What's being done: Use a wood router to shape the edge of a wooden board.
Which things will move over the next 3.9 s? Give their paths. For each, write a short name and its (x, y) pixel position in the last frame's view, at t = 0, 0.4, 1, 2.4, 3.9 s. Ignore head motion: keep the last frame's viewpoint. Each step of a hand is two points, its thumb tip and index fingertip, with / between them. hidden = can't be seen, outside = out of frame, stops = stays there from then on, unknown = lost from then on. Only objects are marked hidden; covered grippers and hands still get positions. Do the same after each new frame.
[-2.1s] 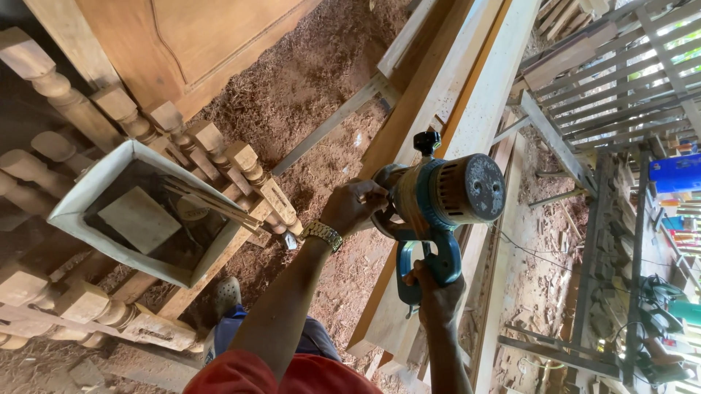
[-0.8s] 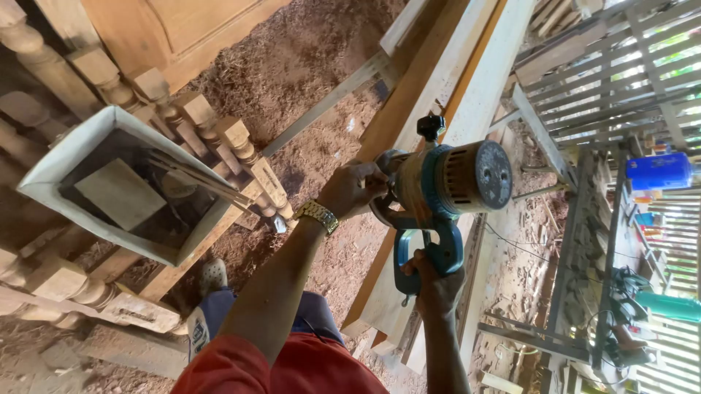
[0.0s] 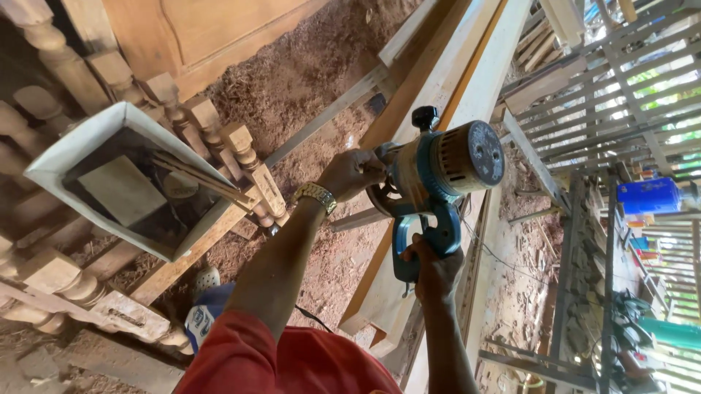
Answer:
right hand: (415, 238)/(418, 234) (416, 237)/(418, 234) (418, 234)/(421, 230) (416, 234)/(425, 220) (416, 232)/(426, 213)

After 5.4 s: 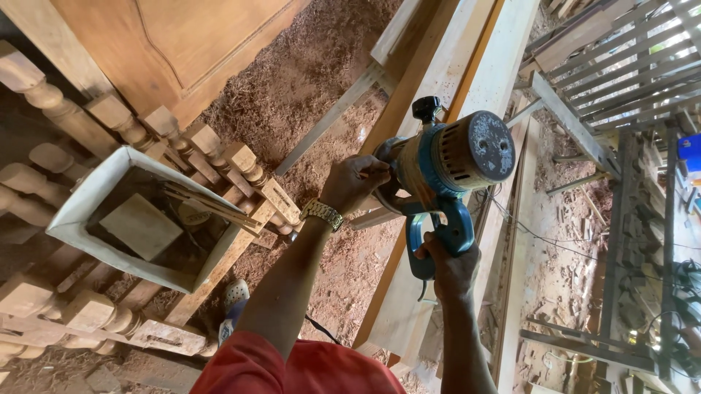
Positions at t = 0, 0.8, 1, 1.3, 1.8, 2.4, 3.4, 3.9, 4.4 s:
blue electric wood router: (441, 166) (438, 166) (435, 166) (433, 164) (431, 164) (430, 159) (436, 155) (437, 152) (438, 147)
left hand: (389, 176)/(386, 168) (390, 174)/(386, 169) (390, 175)/(387, 169) (388, 175)/(386, 167) (386, 175)/(384, 167) (381, 170)/(380, 161) (384, 164)/(382, 155) (384, 161)/(382, 152) (387, 156)/(384, 145)
right hand: (429, 237)/(436, 226) (428, 234)/(436, 221) (426, 234)/(435, 215) (425, 231)/(435, 213) (427, 231)/(442, 205) (431, 221)/(448, 195) (433, 215)/(455, 190) (438, 213)/(455, 188) (438, 206)/(456, 183)

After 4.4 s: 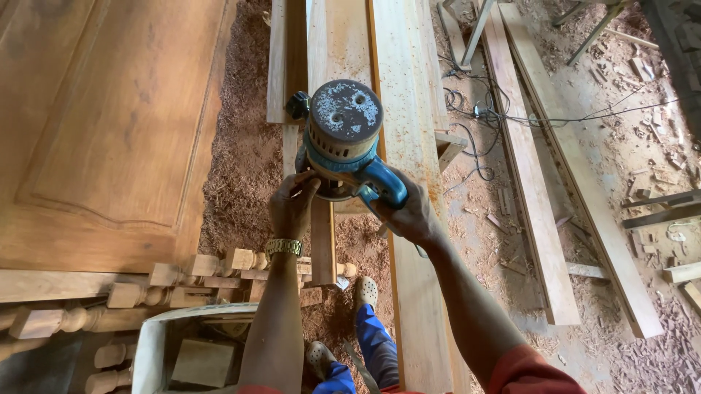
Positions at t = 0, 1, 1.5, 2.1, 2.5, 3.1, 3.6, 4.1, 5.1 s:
blue electric wood router: (343, 147) (340, 141) (340, 140) (340, 129) (362, 54) (358, 29) (349, 35) (349, 19) (350, 43)
left hand: (315, 181)/(309, 174) (311, 178)/(305, 169) (310, 175)/(305, 168) (316, 174)/(279, 153) (315, 198)/(285, 163) (339, 201)/(319, 170) (329, 71)/(317, 56) (324, 75)/(316, 65) (324, 73)/(318, 68)
right hand: (369, 198)/(373, 167) (369, 197)/(371, 165) (369, 196)/(370, 162) (363, 182)/(367, 158) (374, 104)/(381, 85) (372, 77)/(376, 65) (363, 88)/(364, 69) (363, 81)/(365, 65) (363, 99)/(366, 84)

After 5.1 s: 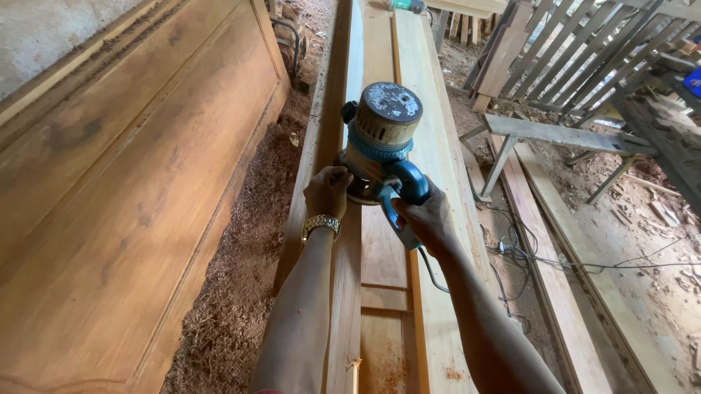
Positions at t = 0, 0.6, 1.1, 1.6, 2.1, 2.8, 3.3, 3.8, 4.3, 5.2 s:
blue electric wood router: (381, 146) (383, 152) (383, 154) (383, 157) (384, 161) (384, 169) (383, 170) (384, 172) (384, 175) (385, 180)
left hand: (349, 175)/(343, 170) (350, 181)/(343, 175) (349, 183)/(343, 177) (349, 185)/(344, 180) (350, 189)/(345, 183) (349, 196)/(344, 190) (349, 197)/(344, 191) (349, 199)/(344, 193) (349, 201)/(345, 195) (350, 207)/(346, 199)
right hand: (395, 201)/(399, 186) (396, 209)/(400, 193) (395, 211)/(399, 197) (394, 213)/(400, 199) (395, 218)/(401, 200) (396, 227)/(400, 210) (395, 228)/(400, 212) (395, 231)/(402, 212) (396, 233)/(401, 216) (397, 238)/(400, 229)

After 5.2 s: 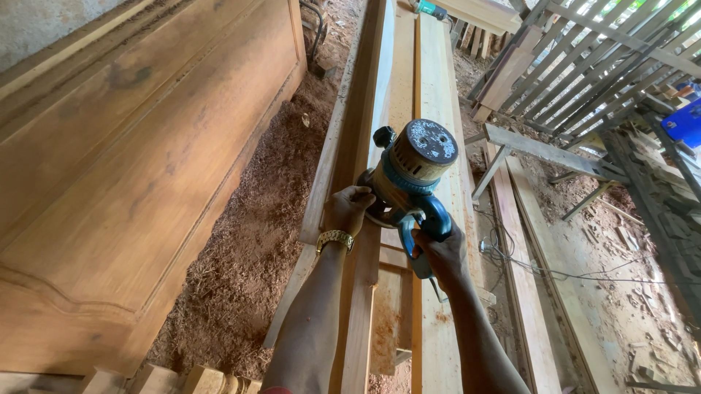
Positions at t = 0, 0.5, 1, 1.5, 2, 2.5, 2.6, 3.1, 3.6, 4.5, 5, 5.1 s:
blue electric wood router: (411, 176) (410, 179) (410, 182) (410, 183) (409, 186) (409, 186) (408, 186) (407, 195) (407, 200) (407, 202) (407, 210) (407, 212)
left hand: (372, 197)/(368, 189) (372, 199)/(368, 191) (372, 202)/(368, 194) (373, 202)/(368, 195) (372, 204)/(368, 198) (371, 206)/(366, 199) (371, 206)/(366, 199) (372, 212)/(367, 205) (371, 216)/(367, 209) (371, 222)/(366, 214) (371, 229)/(366, 222) (370, 232)/(366, 225)
right hand: (415, 233)/(419, 225) (414, 234)/(418, 227) (414, 238)/(419, 229) (415, 239)/(419, 232) (413, 241)/(417, 235) (413, 243)/(417, 235) (413, 243)/(417, 235) (413, 248)/(418, 235) (413, 254)/(418, 243) (413, 259)/(417, 248) (413, 269)/(417, 263) (413, 271)/(417, 264)

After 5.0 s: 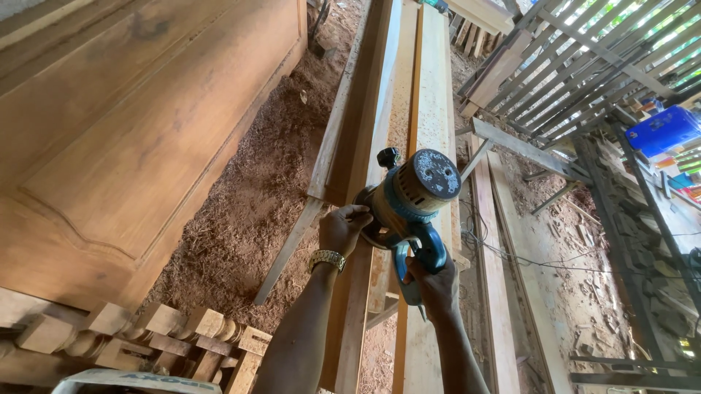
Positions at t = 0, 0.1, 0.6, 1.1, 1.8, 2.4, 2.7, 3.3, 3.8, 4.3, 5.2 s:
blue electric wood router: (410, 201) (409, 204) (408, 210) (406, 213) (408, 219) (408, 220) (408, 218) (409, 218) (410, 218) (408, 218) (401, 221)
left hand: (370, 216)/(366, 209) (370, 219)/(366, 211) (369, 225)/(364, 217) (367, 229)/(361, 221) (365, 236)/(360, 226) stops
right hand: (409, 260)/(413, 255) (409, 263)/(413, 256) (408, 269)/(413, 262) (407, 273)/(413, 265) (410, 285)/(415, 281) (409, 286)/(413, 281) (409, 285)/(412, 283) (408, 284)/(413, 278) (410, 286)/(414, 281) (409, 285)/(412, 283) (404, 282)/(417, 258)

